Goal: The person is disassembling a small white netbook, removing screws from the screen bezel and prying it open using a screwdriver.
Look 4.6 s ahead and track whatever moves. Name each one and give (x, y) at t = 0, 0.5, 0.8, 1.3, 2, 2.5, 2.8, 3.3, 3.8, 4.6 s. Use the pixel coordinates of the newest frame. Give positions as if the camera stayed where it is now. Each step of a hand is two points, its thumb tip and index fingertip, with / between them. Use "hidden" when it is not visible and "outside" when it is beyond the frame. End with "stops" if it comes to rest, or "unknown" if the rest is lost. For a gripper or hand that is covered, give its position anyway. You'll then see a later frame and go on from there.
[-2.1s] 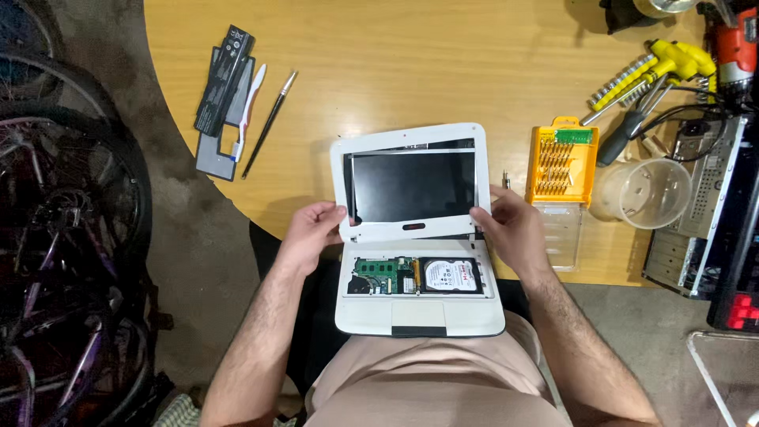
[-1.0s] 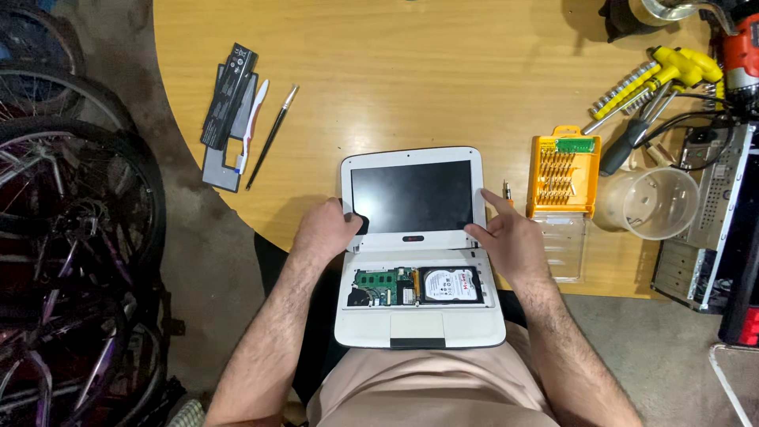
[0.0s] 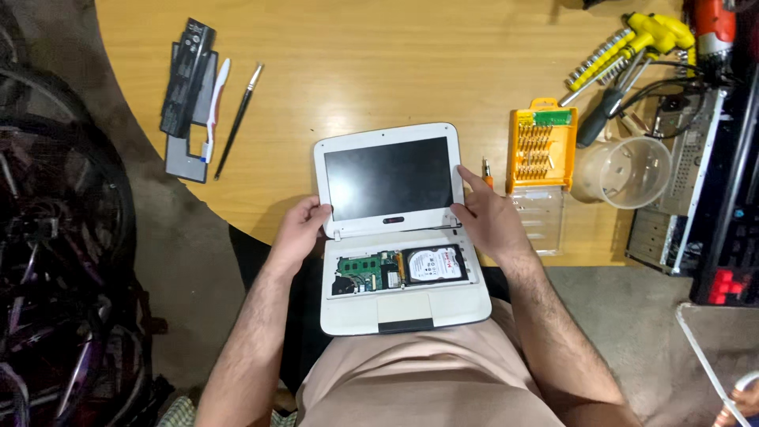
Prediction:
white netbook: (397, 232) (395, 232) (396, 233) (396, 231) (398, 230) (398, 231) (397, 232) (396, 233) (388, 218) (385, 217)
white screen bezel: (389, 179) (387, 178) (387, 179) (388, 176) (389, 175) (389, 176) (388, 176) (388, 180) (378, 159) (376, 161)
left hand: (328, 208)/(332, 201) (325, 212)/(319, 194) (334, 217)/(317, 197) (386, 230)/(376, 194) (404, 230)/(402, 213) (405, 228)/(405, 216) (398, 228)/(405, 216) (352, 231)/(327, 211) (332, 212)/(310, 184) (337, 215)/(324, 190)
right hand: (456, 207)/(459, 169) (462, 222)/(464, 181) (468, 211)/(464, 196) (470, 210)/(466, 192) (457, 217)/(461, 208) (467, 225)/(464, 212) (467, 219)/(467, 209) (459, 214)/(462, 197) (460, 202)/(462, 173) (447, 208)/(449, 167)

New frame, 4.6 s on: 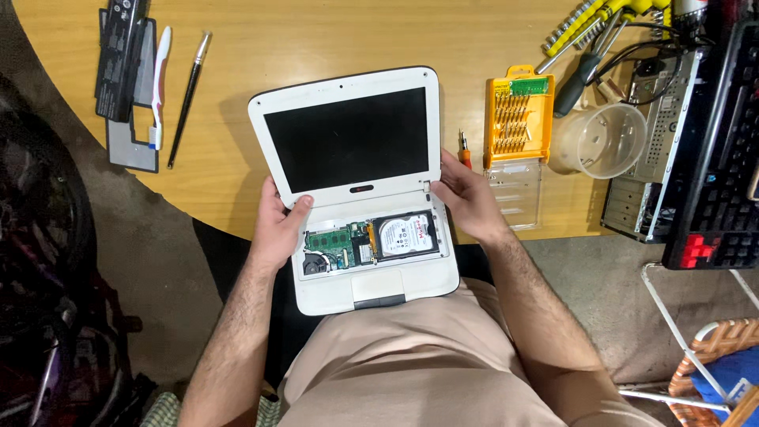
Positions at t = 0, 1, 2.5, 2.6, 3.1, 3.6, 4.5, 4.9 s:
white netbook: (362, 199) (366, 201) (363, 202) (362, 202) (358, 205) (367, 228) (363, 221) (356, 201)
white screen bezel: (349, 139) (355, 143) (351, 145) (351, 144) (347, 152) (359, 190) (355, 181) (341, 147)
left hand: (311, 199)/(295, 172) (286, 187)/(293, 174) (331, 202)/(298, 181) (329, 202)/(297, 183) (315, 206)/(296, 177) (321, 212)/(302, 193) (326, 207)/(307, 188) (320, 202)/(285, 184)
right hand: (427, 186)/(427, 143) (431, 171)/(427, 153) (398, 189)/(423, 152) (399, 187)/(422, 152) (401, 191)/(409, 151) (404, 194)/(415, 173) (392, 197)/(413, 163) (390, 184)/(416, 147)

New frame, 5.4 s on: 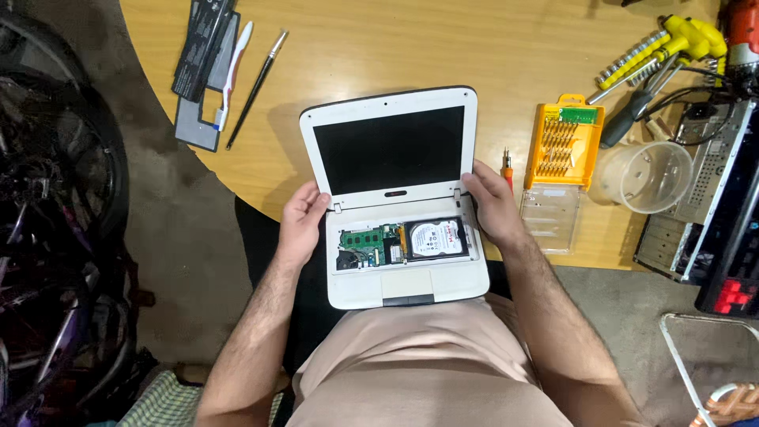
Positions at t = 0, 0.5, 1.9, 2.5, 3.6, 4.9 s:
left hand: (330, 196)/(330, 178) (323, 182)/(326, 169) (317, 117)/(320, 104) (318, 114)/(321, 98) (463, 97)/(469, 90) (387, 94)/(393, 94)
right hand: (463, 174)/(453, 156) (466, 164)/(457, 147) (475, 114)/(466, 104) (473, 105)/(468, 91) (468, 104)/(464, 93) (409, 95)/(404, 92)

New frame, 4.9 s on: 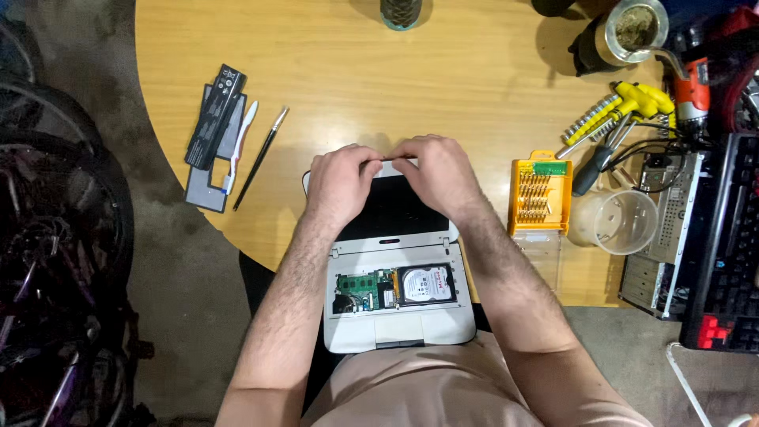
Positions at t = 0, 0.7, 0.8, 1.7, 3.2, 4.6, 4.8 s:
white netbook: (391, 254) (389, 253) (389, 252) (386, 252) (387, 252) (410, 245) (414, 246)
white screen bezel: (384, 205) (387, 204) (387, 204) (387, 202) (389, 203) (398, 199) (402, 200)
left hand: (376, 162)/(382, 161) (356, 165)/(359, 162) (356, 165)/(360, 160) (321, 174)/(322, 165) (325, 221)/(325, 200) (448, 175)/(455, 166) (446, 160)/(458, 162)
right hand: (396, 162)/(392, 159) (371, 167)/(368, 162) (369, 164)/(367, 161) (328, 170)/(323, 167) (318, 201)/(302, 167) (441, 198)/(445, 190) (442, 188)/(442, 181)

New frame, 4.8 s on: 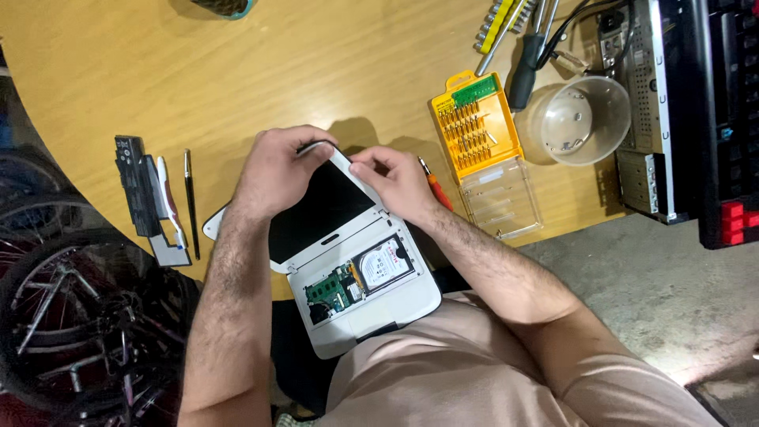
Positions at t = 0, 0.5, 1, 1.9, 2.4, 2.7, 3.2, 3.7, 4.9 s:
white netbook: (336, 247) (335, 249) (333, 250) (336, 248) (349, 258) (352, 265) (353, 260) (353, 249) (342, 244)
white screen bezel: (304, 206) (303, 206) (302, 207) (303, 206) (319, 213) (323, 221) (326, 213) (327, 200) (314, 197)
orange-handled screwdriver: (436, 186) (436, 186) (436, 186) (436, 186) (436, 186) (436, 186) (436, 186) (436, 186) (553, 223)
left hand: (328, 146)/(341, 143) (320, 143)/(333, 137) (311, 151)/(320, 144) (235, 249)/(223, 236) (280, 279)/(272, 256) (295, 283)/(271, 258) (305, 282)/(273, 254) (308, 275)/(271, 248) (291, 272)/(288, 262)
right hand: (351, 170)/(348, 162) (380, 209)/(367, 189) (319, 149)/(312, 134) (381, 191)/(381, 168) (417, 221)/(399, 204) (414, 231)/(399, 204) (406, 236)/(399, 199) (426, 206)/(430, 190) (533, 224)/(551, 218)

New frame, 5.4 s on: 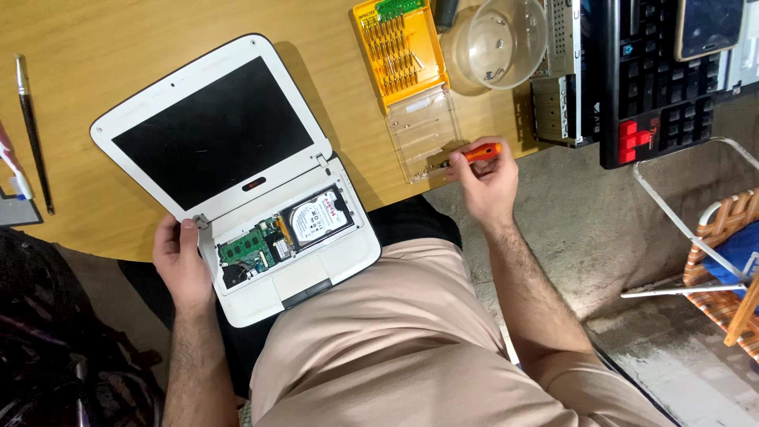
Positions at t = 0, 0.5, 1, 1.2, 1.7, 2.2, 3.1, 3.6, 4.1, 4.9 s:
white netbook: (255, 191) (272, 185) (277, 179) (271, 179) (274, 176) (276, 175) (268, 180) (272, 177) (258, 190) (281, 187)
white screen bezel: (215, 132) (232, 129) (243, 123) (235, 121) (241, 120) (242, 119) (232, 121) (237, 122) (218, 136) (243, 135)
orange-handled screwdriver: (473, 155) (386, 143) (228, 170) (226, 164) (232, 165) (230, 166) (273, 144) (382, 153) (378, 167) (247, 195)
left hand: (191, 219)/(187, 208) (207, 221)/(189, 200) (211, 215)/(185, 193) (209, 211)/(187, 189) (227, 213)/(195, 188) (226, 211)/(196, 189) (215, 207)/(183, 188) (220, 206)/(192, 186) (219, 208)/(195, 190) (227, 213)/(203, 192)
right hand: (454, 155)/(469, 148) (360, 155)/(373, 140) (210, 199)/(206, 163) (206, 193)/(201, 160) (209, 190)/(211, 161) (207, 193)/(211, 164) (237, 170)/(244, 146) (358, 151)/(345, 144) (359, 165)/(353, 178) (224, 222)/(211, 203)

